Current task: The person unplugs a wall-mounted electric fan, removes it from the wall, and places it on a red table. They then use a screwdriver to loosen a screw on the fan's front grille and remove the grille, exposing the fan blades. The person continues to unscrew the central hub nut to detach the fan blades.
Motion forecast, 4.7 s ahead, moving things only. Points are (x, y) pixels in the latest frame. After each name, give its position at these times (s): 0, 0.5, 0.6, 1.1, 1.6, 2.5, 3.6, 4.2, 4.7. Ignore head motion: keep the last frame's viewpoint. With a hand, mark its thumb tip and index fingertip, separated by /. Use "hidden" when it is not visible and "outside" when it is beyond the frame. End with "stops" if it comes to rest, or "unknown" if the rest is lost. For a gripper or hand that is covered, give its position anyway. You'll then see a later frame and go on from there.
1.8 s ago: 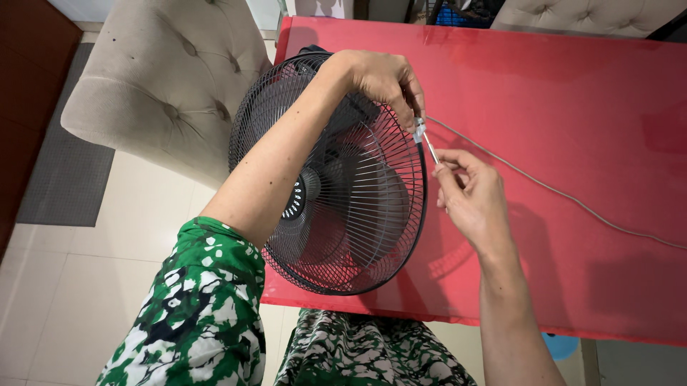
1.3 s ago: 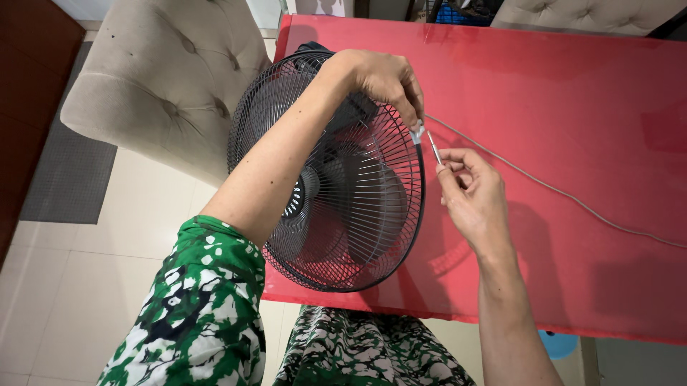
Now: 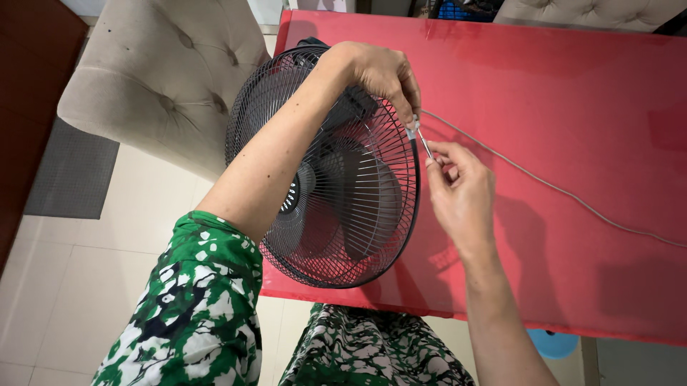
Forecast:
black electric fan: (333, 174) (332, 174) (332, 174) (332, 173) (331, 174) (334, 174) (327, 173) (319, 161) (349, 158)
round wire front grille: (304, 184) (303, 185) (303, 185) (304, 185) (303, 186) (310, 183) (300, 185) (298, 179) (346, 180)
small clear-handled screwdriver: (432, 157) (433, 158) (434, 153) (437, 156) (447, 184) (486, 196) (492, 217) stops
thin black rim ring with grey clip: (324, 167) (324, 168) (324, 168) (323, 167) (323, 167) (330, 174) (327, 181) (324, 171) (359, 163)
left hand: (405, 127)/(414, 118) (407, 128)/(414, 119) (407, 127)/(415, 119) (406, 130)/(415, 119) (404, 131)/(412, 117) (309, 127)/(297, 104) (233, 110)/(219, 109) (238, 76)/(252, 90) (251, 123)/(260, 140)
right hand: (431, 161)/(429, 145) (437, 154)/(428, 153) (434, 154)/(430, 147) (434, 158)/(436, 149) (453, 187)/(451, 187) (487, 197)/(490, 195) (389, 201)/(427, 173) (387, 197)/(413, 171) (451, 157)/(455, 126)

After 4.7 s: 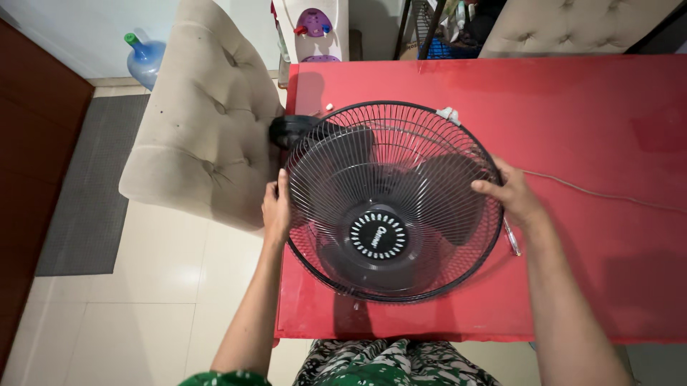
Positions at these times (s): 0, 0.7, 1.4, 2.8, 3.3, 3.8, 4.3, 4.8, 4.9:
black electric fan: (384, 198) (402, 197) (409, 187) (418, 177) (422, 177) (417, 181) (413, 184) stops
round wire front grille: (384, 219) (411, 224) (417, 217) (424, 207) (427, 203) (424, 208) (420, 211) stops
thin black rim ring with grey clip: (394, 202) (411, 204) (419, 198) (426, 188) (428, 183) (425, 187) (421, 192) stops
left hand: (281, 172)/(286, 185) (316, 180)/(302, 166) (452, 113)/(446, 109) (445, 117)/(439, 105) (425, 117)/(421, 113) (419, 108)/(413, 104) (385, 114)/(383, 114) (384, 111)/(369, 127) (383, 111)/(373, 126)
right hand: (473, 186)/(470, 156) (509, 153)/(502, 149) (483, 125)/(468, 136) (477, 124)/(464, 123) (491, 138)/(487, 131) (489, 136)/(487, 129) (499, 149)/(490, 146) stops

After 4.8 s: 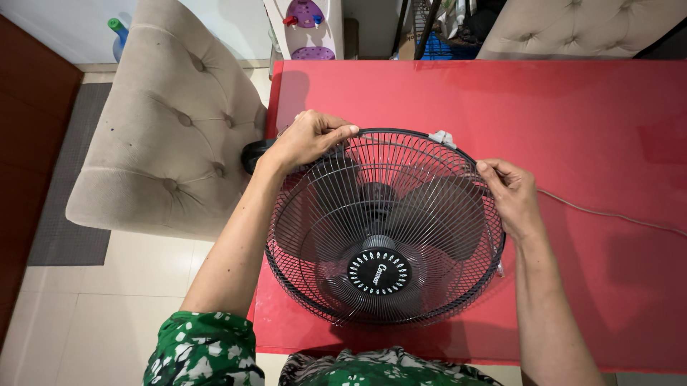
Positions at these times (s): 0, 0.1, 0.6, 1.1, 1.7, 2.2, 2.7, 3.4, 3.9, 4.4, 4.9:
round wire front grille: (380, 250) (380, 250) (380, 250) (380, 249) (380, 249) (382, 248) (386, 243) (389, 239) stops
thin black rim ring with grey clip: (384, 226) (384, 227) (384, 227) (383, 227) (383, 226) (383, 226) (387, 222) (388, 221) stops
left hand: (355, 129)/(340, 145) (354, 129)/(345, 143) (341, 142)/(344, 132) (279, 172)/(294, 177) (277, 171)/(296, 178) (271, 179)/(287, 170) (261, 221)/(285, 220) (262, 210)/(286, 215) (264, 243)/(292, 240) (275, 267)/(301, 249) (272, 268)/(293, 249)
right hand: (480, 165)/(473, 166) (480, 166)/(473, 166) (486, 174)/(478, 169) (478, 148)/(465, 146) (442, 128)/(435, 133) (460, 133)/(447, 137) (517, 225)/(494, 221) (520, 221)/(496, 217) (516, 246)/(490, 233) (497, 282)/(475, 260) (510, 282)/(491, 252)

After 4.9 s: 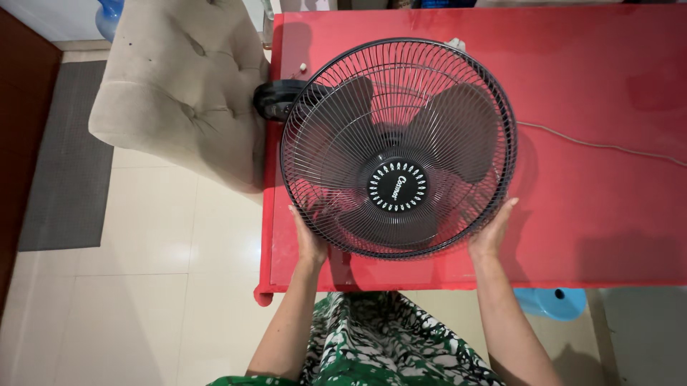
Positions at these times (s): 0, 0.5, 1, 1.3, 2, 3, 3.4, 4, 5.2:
round wire front grille: (398, 169) (395, 169) (397, 168) (395, 169) (395, 169) (398, 180) (405, 189) (440, 205) (649, 233)
left hand: (286, 208)/(303, 195) (296, 171)/(282, 169) (312, 177)/(283, 165) (321, 169)/(295, 155) (310, 138)/(289, 137) (324, 144)/(284, 128) (322, 145)/(283, 126) (373, 151)/(327, 127) (550, 246)/(480, 193)
right hand: (516, 201)/(495, 182) (499, 168)/(513, 160) (501, 165)/(514, 160) (500, 164)/(512, 160) (519, 148)/(514, 158) (512, 165)/(531, 159) (534, 162)/(530, 160) (604, 152)/(590, 194) outside

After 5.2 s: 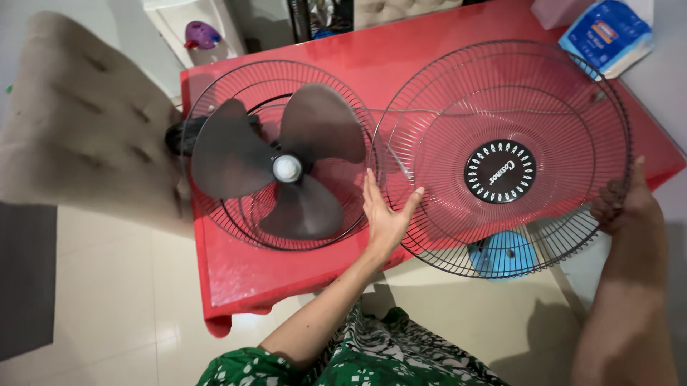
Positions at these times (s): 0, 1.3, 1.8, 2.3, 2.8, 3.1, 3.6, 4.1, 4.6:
round wire front grille: (500, 166) (486, 113) (480, 123) (477, 122) (481, 121) (475, 121) (476, 124) (463, 109) (467, 119)
grey power cord with plug: (456, 114) (456, 114) (456, 114) (441, 112) (429, 129) (428, 115) (425, 86) (399, 48) (390, 65)
left hand: (422, 195)/(366, 171) (442, 123)/(392, 128) (405, 120)/(398, 142) (393, 128)/(402, 145) (394, 129)/(406, 148) (390, 130)/(400, 150) (393, 132)/(399, 149) (418, 118)/(385, 134) (428, 142)/(392, 137)
right hand: (646, 156)/(629, 196) (577, 98)/(568, 115) (557, 108)/(546, 125) (553, 120)/(553, 128) (519, 81)/(518, 83) (487, 46)/(487, 43) (394, 14)/(395, 9) (330, 56)/(321, 50) (320, 104)/(310, 97)

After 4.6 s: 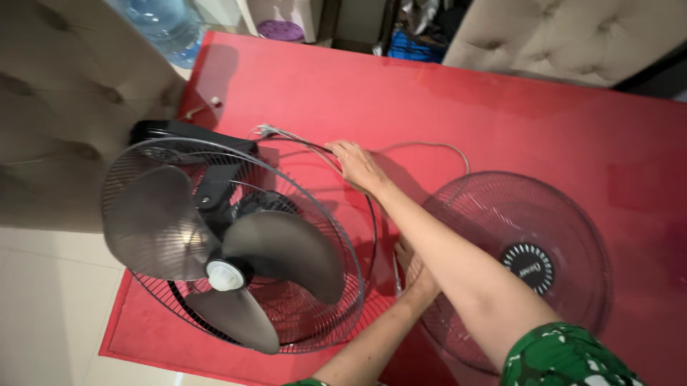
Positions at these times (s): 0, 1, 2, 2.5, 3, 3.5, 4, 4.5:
black electric fan: (228, 244) (228, 244) (228, 244) (241, 245) (257, 244) (284, 249) (299, 244) (301, 242)
round wire front grille: (522, 269) (533, 258) (532, 265) stops
grey power cord with plug: (456, 150) (431, 155) stops
left hand: (457, 258)/(416, 227) (479, 260)/(415, 239) (221, 294)/(198, 282) (93, 210)/(96, 194) (110, 228)/(143, 215) (149, 283)/(168, 279) (188, 323)/(196, 320) (172, 255)/(137, 218)
right hand: (342, 155)/(334, 140) (575, 247)/(622, 244) (400, 270)/(403, 245) (357, 267)/(378, 247) (392, 245)/(390, 232) (413, 189)/(407, 180) (393, 156)/(412, 128) (403, 257)/(422, 243)

